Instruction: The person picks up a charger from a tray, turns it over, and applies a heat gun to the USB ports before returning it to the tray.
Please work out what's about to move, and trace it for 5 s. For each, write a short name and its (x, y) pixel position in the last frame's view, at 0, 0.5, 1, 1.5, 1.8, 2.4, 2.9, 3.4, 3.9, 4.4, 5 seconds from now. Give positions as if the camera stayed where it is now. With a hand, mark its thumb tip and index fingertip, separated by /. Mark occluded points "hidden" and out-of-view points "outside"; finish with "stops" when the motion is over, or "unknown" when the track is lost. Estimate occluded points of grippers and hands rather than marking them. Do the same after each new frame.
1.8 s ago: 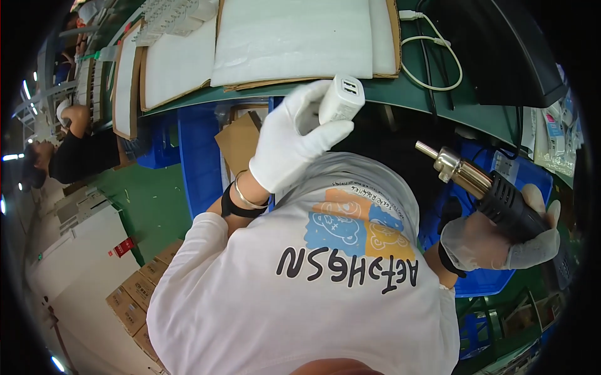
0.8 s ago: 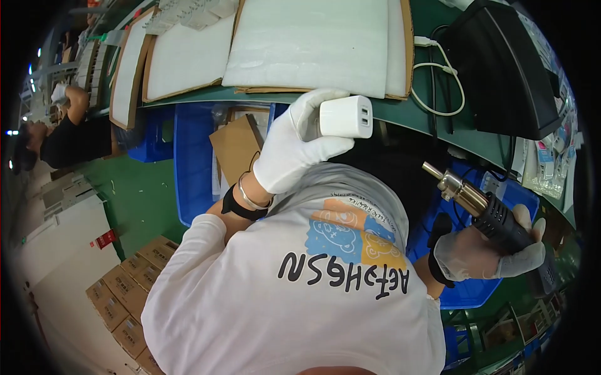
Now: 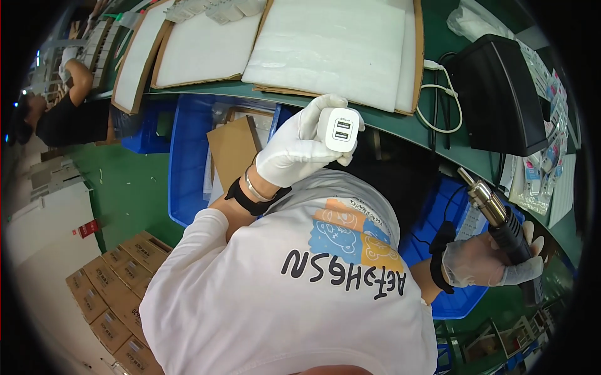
black heat gun with metal nozzle: (504, 228) (505, 225) (502, 224) (500, 218) (491, 218) (496, 222) (489, 228) (478, 225) (477, 225) (470, 222) (484, 221)
white dual-port USB charger: (338, 129) (234, 57) (200, 17) hidden hidden hidden hidden hidden hidden hidden hidden
white dual-port USB charger: hidden outside outside outside outside (368, 85) (379, 131) (377, 133) (376, 137) (373, 133) (376, 131)
left hand: (334, 154)/(345, 101) (243, 76)/(233, 40) (200, 24)/(204, 6) outside outside (365, 115)/(366, 58) (374, 159)/(382, 110) (374, 161)/(379, 113) (372, 162)/(379, 117) (372, 161)/(375, 114) (353, 107)/(393, 133)
right hand: (533, 264)/(538, 245) (529, 267)/(536, 241) (537, 253)/(539, 233) (526, 248)/(540, 231) (519, 251)/(536, 239) (534, 259)/(536, 233) (514, 254)/(533, 245) (486, 225)/(530, 257) (483, 225)/(531, 258) (485, 224)/(533, 258) (483, 228)/(537, 257)

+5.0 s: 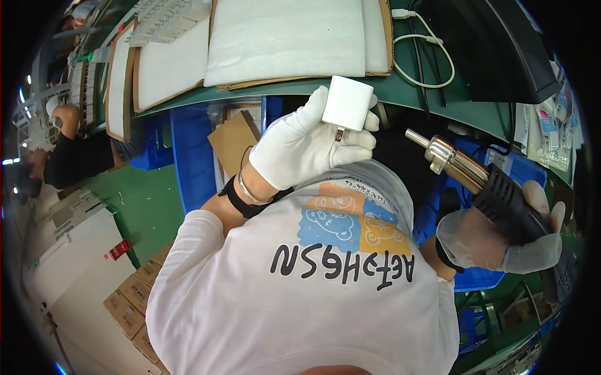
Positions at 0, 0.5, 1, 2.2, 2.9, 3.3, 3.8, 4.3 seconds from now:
black heat gun with metal nozzle: (495, 191) (497, 193) (497, 187) (495, 188) (494, 189) (495, 188) (483, 194) (460, 192)
white dual-port USB charger: (347, 103) (338, 94) (338, 96) hidden hidden hidden hidden hidden
white dual-port USB charger: hidden hidden hidden outside (298, 43) (346, 106) (352, 116) (352, 119)
left hand: (314, 83)/(372, 100) (345, 121)/(325, 72) (341, 120)/(308, 62) outside (314, 73)/(305, 10) (352, 136)/(355, 82) (360, 145)/(366, 93) (357, 144)/(364, 95)
right hand: (494, 200)/(561, 237) (500, 192)/(559, 240) (503, 179)/(556, 229) (525, 212)/(564, 223) (526, 210)/(560, 212) (520, 207)/(557, 228) (492, 195)/(547, 232) (491, 200)/(540, 233)

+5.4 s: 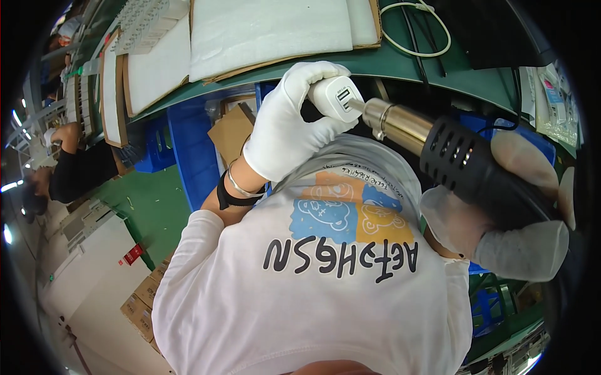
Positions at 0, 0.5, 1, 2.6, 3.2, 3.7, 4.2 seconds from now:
white dual-port USB charger: (337, 98) (337, 98) (336, 99) (323, 96) (331, 100) (333, 101) hidden
left hand: (348, 124)/(341, 72) (346, 124)/(338, 74) (345, 124)/(339, 74) (350, 124)/(337, 77) (355, 122)/(344, 86) (355, 122)/(346, 86) unknown

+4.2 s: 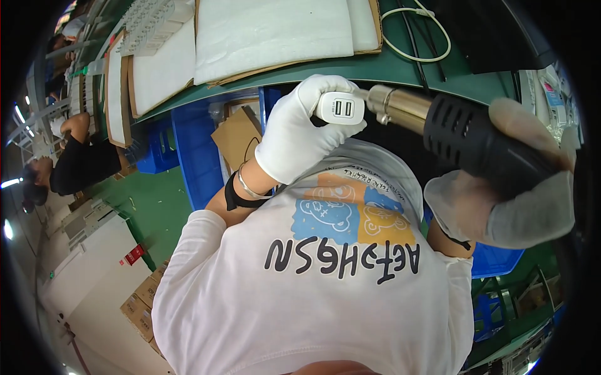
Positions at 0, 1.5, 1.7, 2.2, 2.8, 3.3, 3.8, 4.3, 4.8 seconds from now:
white dual-port USB charger: hidden (343, 111) (338, 111) (341, 103) (333, 97) stops

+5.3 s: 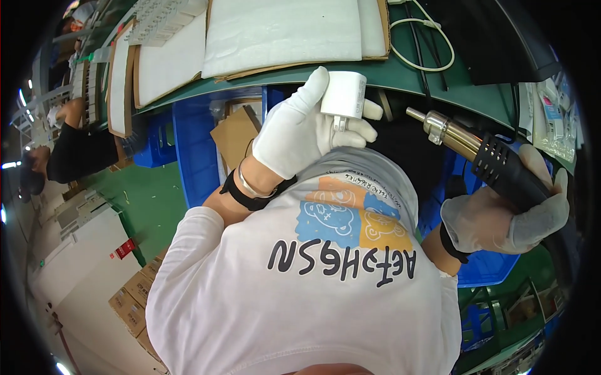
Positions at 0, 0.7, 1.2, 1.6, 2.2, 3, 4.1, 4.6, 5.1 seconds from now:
black heat gun with metal nozzle: (491, 160) (509, 173) (510, 167) (508, 172) (503, 166) (515, 187) (473, 176) (452, 169) (455, 175)
white dual-port USB charger: (344, 95) (345, 85) (206, 45) (142, 45) hidden hidden hidden hidden hidden
white dual-port USB charger: hidden hidden outside outside outside (306, 6) (363, 106) stops
left hand: (311, 66)/(366, 90) (349, 102)/(338, 57) (220, 62)/(186, 29) (152, 50)/(147, 35) outside (317, 46)/outside (363, 133)/(366, 84) stops
right hand: (523, 172)/(564, 178) (547, 194)/(567, 199) (543, 193)/(566, 186) unknown

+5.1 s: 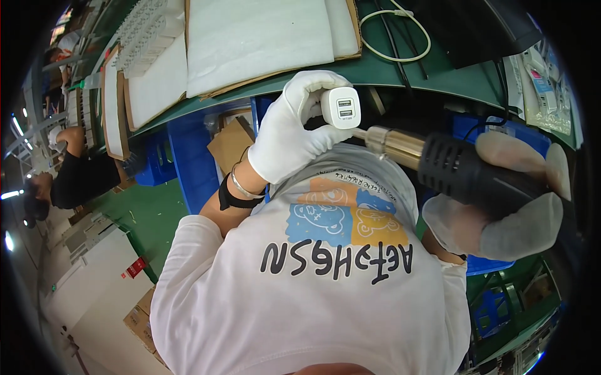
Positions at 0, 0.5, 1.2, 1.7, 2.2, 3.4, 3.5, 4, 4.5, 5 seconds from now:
black heat gun with metal nozzle: (439, 162) (499, 161) (495, 158) (498, 157) (489, 155) (483, 158) (482, 162) (496, 162) (458, 165) (452, 152)
white dual-port USB charger: (341, 108) (327, 90) (319, 93) (140, 80) (129, 77) hidden hidden hidden hidden hidden
white dual-port USB charger: outside outside outside outside outside (236, 11) (236, 7) (331, 103) (343, 112) (343, 115)
left hand: (349, 134)/(341, 82) (289, 73)/(349, 82) (334, 121)/(305, 62) (159, 79)/(139, 68) (141, 75)/(134, 64) (238, 29)/(239, 7) (243, 23)/outside (342, 128)/(332, 74) (349, 138)/(341, 90) (350, 141)/(342, 92)
right hand: (500, 155)/(557, 178) (513, 149)/(566, 180) (510, 153)/(565, 189) (519, 166)/(575, 182) unknown

